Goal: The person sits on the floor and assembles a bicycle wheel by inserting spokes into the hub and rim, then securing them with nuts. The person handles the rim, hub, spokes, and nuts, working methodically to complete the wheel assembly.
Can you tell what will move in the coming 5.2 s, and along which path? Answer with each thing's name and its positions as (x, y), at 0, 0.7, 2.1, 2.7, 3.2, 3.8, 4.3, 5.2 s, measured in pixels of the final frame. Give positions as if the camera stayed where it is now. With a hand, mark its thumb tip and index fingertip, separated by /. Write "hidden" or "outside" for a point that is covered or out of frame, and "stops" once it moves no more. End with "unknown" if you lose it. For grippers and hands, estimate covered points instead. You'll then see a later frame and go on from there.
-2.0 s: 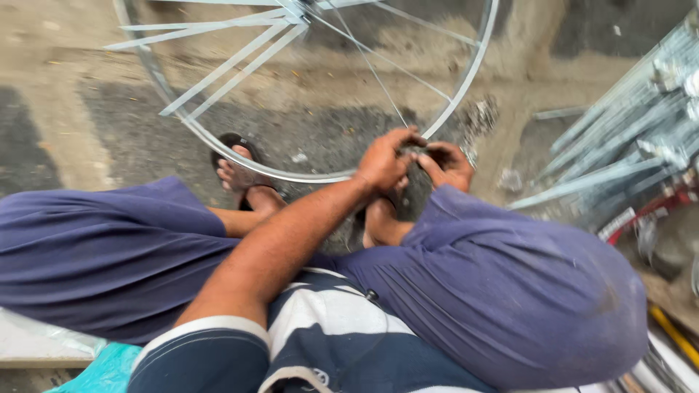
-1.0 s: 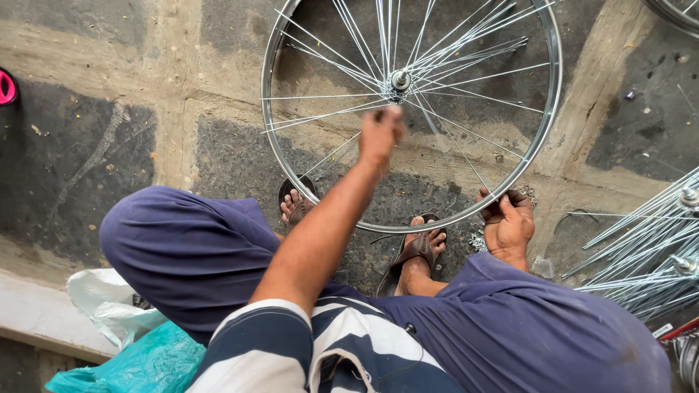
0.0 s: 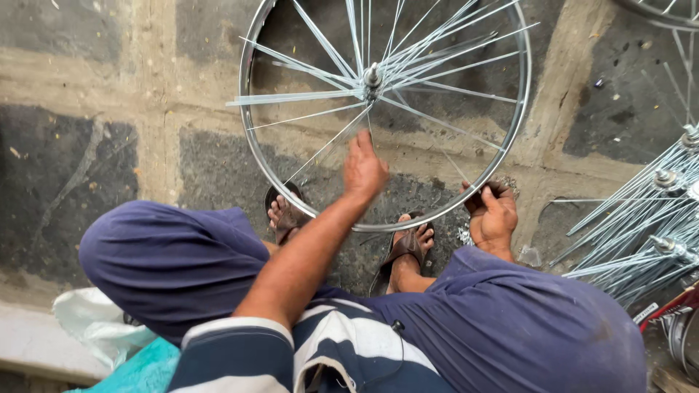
bicycle wheel with steel rim, hub and spokes: (378, 81) (377, 84) (377, 109) (375, 129) (372, 135) (370, 137) (369, 138) (360, 128)
left hand: (382, 157)/(364, 123) (368, 136)/(388, 88) (413, 198)/(402, 153) (412, 208)/(392, 177) (430, 209)/(434, 200) (439, 201)/(435, 211) (439, 201)/(431, 212) (438, 215)/(434, 213)
right hand: (488, 189)/(490, 183) (491, 191)/(490, 187) (489, 192)/(490, 186) (491, 192)/(493, 187) (491, 194)/(494, 188) (454, 225)/(459, 218) (442, 228)/(446, 221) (484, 212)/(489, 209)

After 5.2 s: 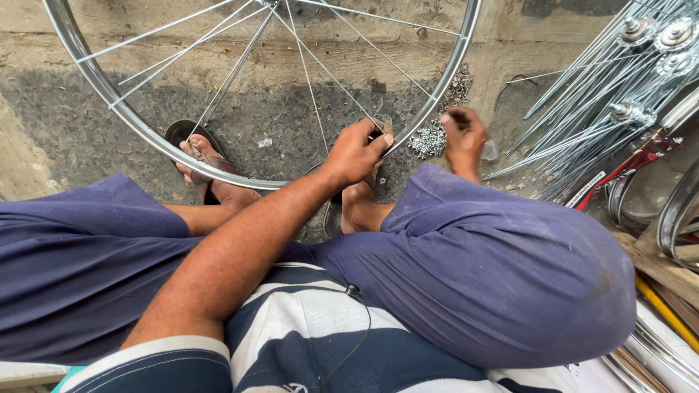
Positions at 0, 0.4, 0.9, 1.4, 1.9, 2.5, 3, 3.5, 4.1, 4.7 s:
bicycle wheel with steel rim, hub and spokes: (269, 38) (265, 43) (268, 46) (263, 44) (266, 41) (271, 42) (288, 47) (284, 49) (282, 60) (277, 48)
left hand: (392, 139)/(388, 136) (387, 136)/(370, 139) (390, 136)/(381, 134) (390, 142)/(386, 137) (390, 141)/(386, 132) (394, 135)/(382, 134) (363, 140)/(358, 138) (381, 123)/(373, 124) (383, 121)/(375, 124) (388, 135)/(373, 136)
right hand: (442, 119)/(448, 113) (449, 110)/(450, 107) (445, 125)/(440, 120) (426, 120)/(422, 120) (438, 121)/(437, 114) (421, 118)/(425, 110) (443, 103)/(447, 96) (415, 133)/(420, 126) (390, 145)/(392, 138) (401, 136)/(404, 130)

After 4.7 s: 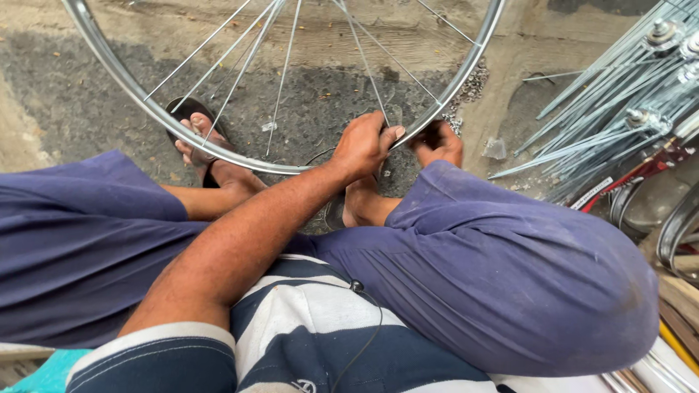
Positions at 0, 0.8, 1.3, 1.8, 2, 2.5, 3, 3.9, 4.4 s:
bicycle wheel with steel rim, hub and spokes: (288, 31) (279, 34) (281, 31) (277, 31) (279, 31) (283, 32) (284, 31) outside outside
left hand: (397, 129)/(381, 129) (394, 140)/(386, 136) (396, 138)/(383, 133) (393, 135)/(376, 135) (395, 142)/(388, 138) (394, 135)/(377, 134) (396, 138)/(380, 137) (394, 150)/(380, 140) (362, 95)/(347, 81)
right hand: (409, 132)/(412, 125) (463, 116)/(465, 115) (454, 119)/(458, 118) (456, 123)/(460, 119) (463, 122)/(464, 117) (454, 120)/(453, 112) (447, 121)/(448, 118) (459, 121)/(459, 107) (437, 115)/(435, 104)

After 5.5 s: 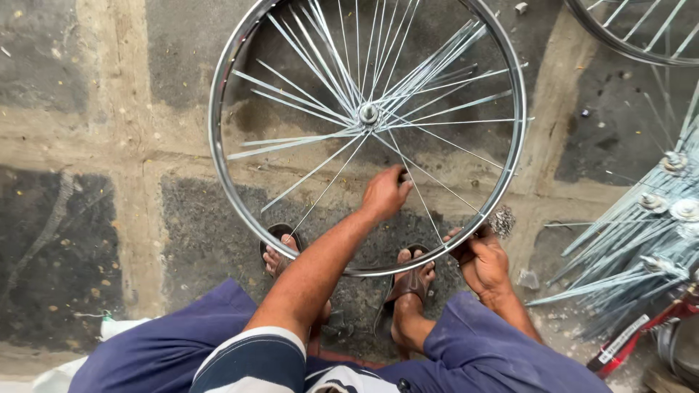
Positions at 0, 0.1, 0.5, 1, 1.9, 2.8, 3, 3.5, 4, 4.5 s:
bicycle wheel with steel rim, hub and spokes: (369, 116) (385, 107) (404, 115) (386, 150) (378, 134) (366, 126) (364, 122) (358, 144) (352, 147) (349, 144)
left hand: (413, 182)/(405, 167) (409, 193)/(404, 181) (369, 190)/(373, 181) (351, 205)/(348, 204) (313, 136)/(316, 148) (417, 197)/(425, 191) (413, 204)/(413, 196) (419, 228)/(415, 232) (429, 222)/(422, 228) (428, 224)/(420, 228)
right hand: (470, 237)/(470, 225) (473, 226)/(476, 215) (499, 204)/(494, 200) (478, 237)/(478, 230) (472, 227)/(473, 215) (454, 217)/(456, 211) (459, 213)/(459, 208) (473, 213)/(476, 211) (435, 248)/(440, 242) (436, 238)/(450, 239)

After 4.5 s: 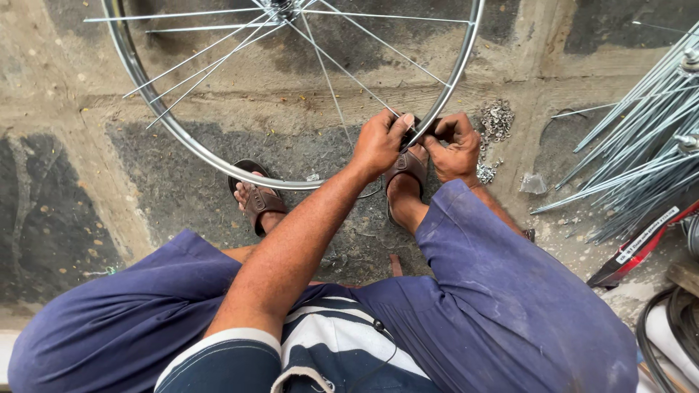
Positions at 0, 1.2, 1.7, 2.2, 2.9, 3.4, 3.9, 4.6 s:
bicycle wheel with steel rim, hub and spokes: (288, 35) (273, 21) (278, 14) (276, 14) (284, 27) stops
right hand: (424, 134)/(440, 130) (483, 153)/(487, 152) (502, 152)/(505, 146) (504, 160)/(509, 157) (445, 145)/(448, 141) (422, 136)/(429, 130) (428, 132)/(433, 123) (444, 144)/(445, 137)

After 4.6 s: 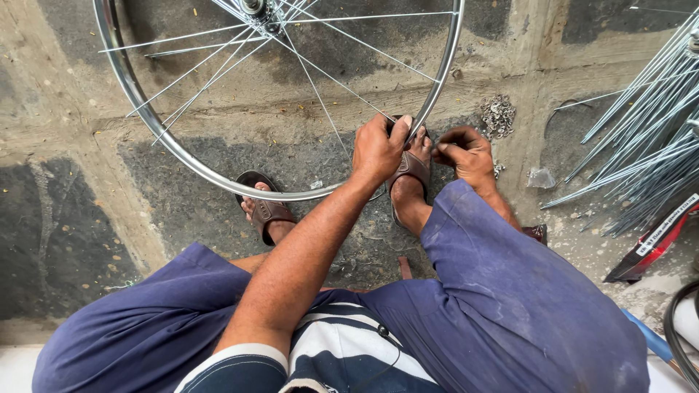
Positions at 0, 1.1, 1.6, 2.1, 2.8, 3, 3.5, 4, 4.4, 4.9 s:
left hand: (408, 118)/(395, 130) (408, 126)/(399, 127) (406, 123)/(395, 128) (408, 123)/(402, 122) (407, 123)/(394, 129) (411, 120)/(397, 128) (408, 128)/(402, 128) (423, 137)/(421, 119) (415, 131)/(412, 124) (419, 139)/(418, 131)
right hand: (442, 144)/(443, 137) (437, 144)/(438, 135) (436, 143)/(435, 133) (434, 139)/(432, 133) (435, 126)/(436, 120) (436, 124)/(435, 119) (438, 116)/(438, 109) (432, 134)/(436, 123) (427, 142)/(429, 131) (424, 143)/(428, 134)

